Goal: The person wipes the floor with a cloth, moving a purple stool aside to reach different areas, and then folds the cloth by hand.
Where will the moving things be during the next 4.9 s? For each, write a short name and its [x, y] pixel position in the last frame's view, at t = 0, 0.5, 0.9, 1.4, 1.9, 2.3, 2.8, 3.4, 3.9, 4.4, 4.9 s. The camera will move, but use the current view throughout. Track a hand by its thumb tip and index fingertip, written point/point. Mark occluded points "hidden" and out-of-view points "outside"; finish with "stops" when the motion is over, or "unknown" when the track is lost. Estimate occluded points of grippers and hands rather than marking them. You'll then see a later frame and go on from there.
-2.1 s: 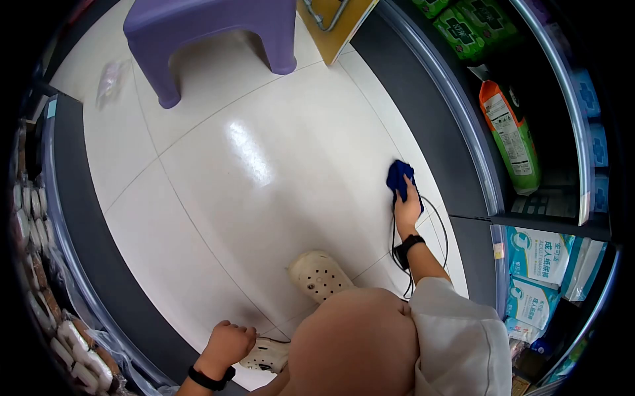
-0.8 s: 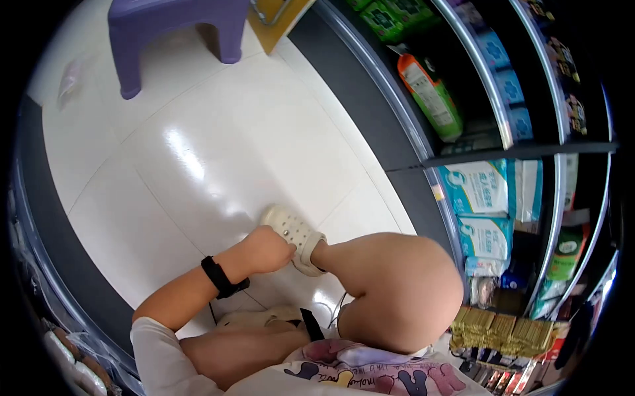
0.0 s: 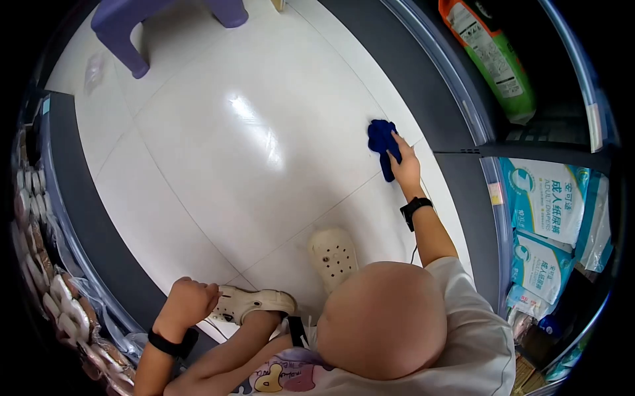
dark blue cloth: [384, 145] [329, 164] [308, 169] [299, 186] [347, 200] [320, 217] [268, 228] [222, 274] [216, 263] [242, 219] [361, 154]
left hand: [219, 295]/[206, 298] [224, 305]/[214, 308] [230, 281]/[221, 284] [225, 249]/[216, 252] [228, 269]/[219, 272] [226, 266]/[216, 271] [190, 253]/[184, 258] [167, 248]/[164, 249] [167, 250]/[165, 252] [165, 256]/[161, 260] [188, 271]/[183, 275]
right hand: [390, 152]/[394, 132] [335, 182]/[324, 159] [320, 185]/[302, 164] [320, 191]/[295, 182] [359, 197]/[335, 206] [344, 214]/[321, 223] [291, 220]/[259, 226] [229, 291]/[228, 291] [224, 248]/[211, 259] [242, 220]/[232, 203] [368, 153]/[366, 131]

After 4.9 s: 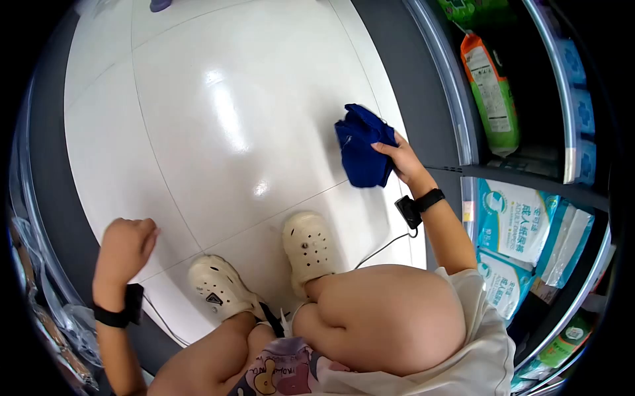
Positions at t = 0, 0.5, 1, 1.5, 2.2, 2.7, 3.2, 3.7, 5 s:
dark blue cloth: [364, 146] [378, 143] [319, 155] [256, 188] [340, 111] [342, 101] [399, 108] [374, 145] [314, 190]
left hand: [156, 231]/[147, 235] [188, 236]/[181, 239] [196, 230]/[187, 232] [181, 229]/[175, 231] [175, 230]/[169, 233] [171, 235]/[165, 240] [169, 240]/[162, 245] [177, 238]/[171, 241] [179, 241]/[172, 246]
right hand: [373, 145]/[372, 127] [377, 152]/[385, 131] [319, 178]/[312, 149] [275, 196]/[245, 195] [346, 122]/[354, 100] [350, 106]/[358, 89] [408, 112]/[419, 95] [380, 154]/[378, 133] [334, 202]/[304, 202]

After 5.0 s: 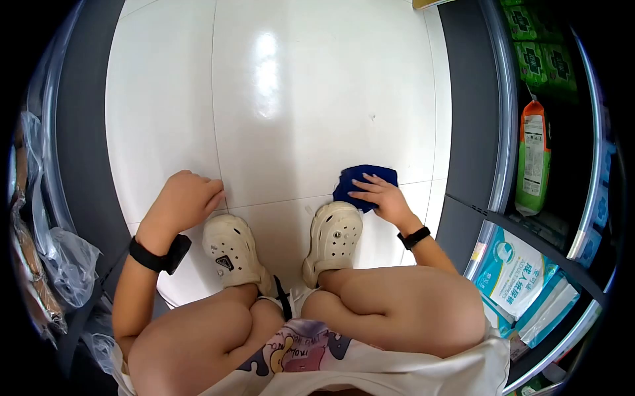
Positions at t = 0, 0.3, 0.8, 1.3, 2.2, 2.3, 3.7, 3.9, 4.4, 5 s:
dark blue cloth: [364, 186] [349, 176] [301, 155] [290, 199] [277, 195] [263, 200] [215, 104] [252, 61] [203, 120] [224, 61]
left hand: [219, 193]/[208, 196] [218, 191]/[207, 194] [215, 188]/[205, 192] [207, 194]/[197, 198] [186, 170]/[178, 176] [184, 165]/[176, 172] [171, 170]/[168, 174] [162, 174]/[161, 176] [170, 168]/[169, 169] [169, 181]/[165, 185]
right hand: [377, 204]/[352, 194] [354, 191]/[333, 192] [312, 171]/[285, 154] [291, 209]/[270, 206] [302, 210]/[263, 198] [285, 214]/[250, 199] [228, 115]/[205, 96] [266, 68]/[255, 44] [204, 129]/[184, 115] [244, 80]/[223, 53]

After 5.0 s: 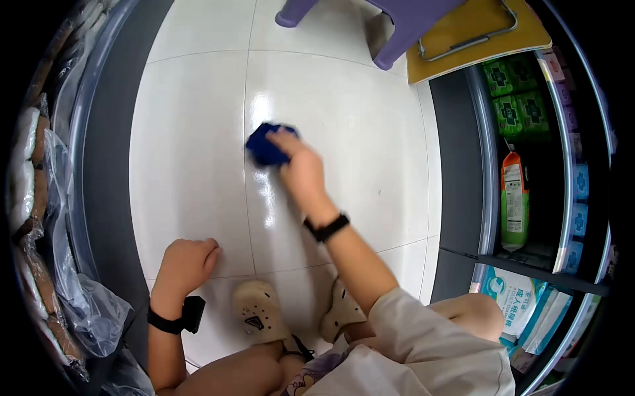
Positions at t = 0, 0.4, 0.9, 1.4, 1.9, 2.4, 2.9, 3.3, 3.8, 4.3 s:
dark blue cloth: [271, 145] [257, 251] [306, 216] [313, 183] [309, 179] [421, 151] [417, 236] [408, 229] [394, 226] [397, 228]
left hand: [218, 249]/[212, 252] [229, 243]/[221, 246] [226, 241]/[219, 244] [212, 248]/[207, 250] [227, 244]/[220, 245] [221, 255]/[215, 257] [260, 257]/[251, 257] [278, 259]/[269, 259] [263, 260]/[255, 260] [264, 259]/[257, 258]
right hand: [287, 164]/[270, 137] [272, 268]/[257, 245] [324, 231]/[311, 205] [330, 200]/[310, 179] [324, 196]/[312, 172] [426, 149]/[417, 125] [423, 239]/[429, 225] [397, 236]/[422, 222] [382, 251]/[403, 212] [395, 251]/[416, 211]

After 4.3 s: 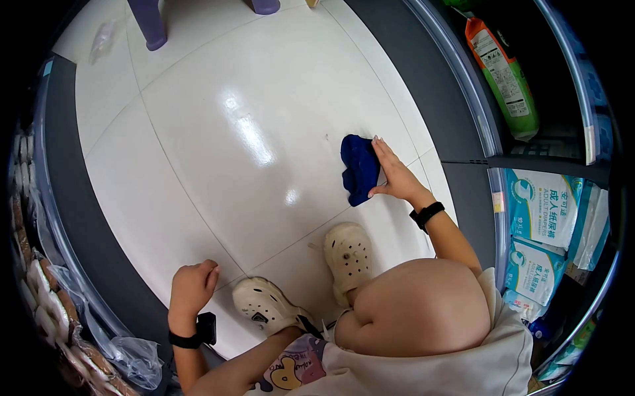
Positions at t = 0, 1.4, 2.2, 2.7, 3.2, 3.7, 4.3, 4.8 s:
dark blue cloth: [359, 169] [333, 120] [259, 43] [225, 46] [158, 131] [153, 145] [304, 86] [257, 75]
left hand: [217, 269]/[213, 269] [224, 256]/[219, 259] [213, 232]/[210, 234] [202, 231]/[198, 233] [190, 236]/[190, 238] [196, 239]/[194, 245] [200, 248]/[198, 252] [199, 250]/[195, 258]
right hand: [370, 196]/[373, 141] [325, 137]/[342, 102] [269, 56]/[250, 29] [239, 52]/[211, 41] [172, 127]/[149, 145] [170, 134]/[144, 137] [317, 97]/[309, 73] [274, 80]/[250, 64]

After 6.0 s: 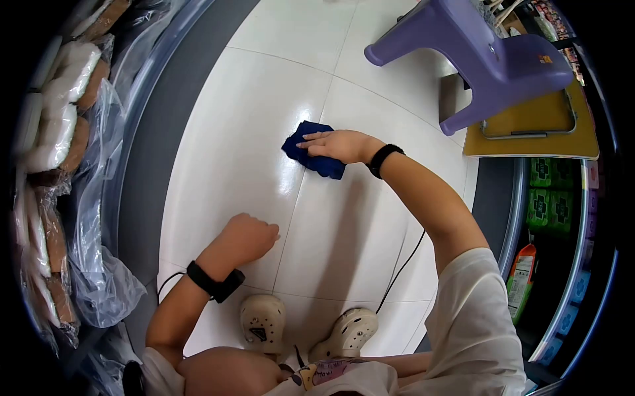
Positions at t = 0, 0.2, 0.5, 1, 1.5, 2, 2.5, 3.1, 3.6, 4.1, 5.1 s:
dark blue cloth: [314, 149] [314, 153] [326, 155] [326, 163] [354, 185] [421, 236] [427, 268] [464, 266] [436, 201] [433, 210] [409, 301]
left hand: [274, 237]/[265, 238] [271, 208]/[269, 206] [294, 153]/[334, 142] [296, 159]/[342, 156] [339, 205]/[357, 166] [404, 247]/[430, 225] [404, 276]/[430, 254] [354, 289]/[371, 281] [324, 300]/[333, 292] [333, 298]/[340, 292] [316, 317]/[324, 311]
right hand: [325, 152]/[316, 155] [320, 153]/[304, 156] [426, 191]/[403, 175] [429, 352]/[442, 336] [432, 330]/[441, 314] [441, 319]/[449, 304] [417, 282]/[442, 265] [466, 271]/[476, 262] [440, 203]/[449, 189] [436, 212]/[439, 198] [404, 311]/[416, 291]

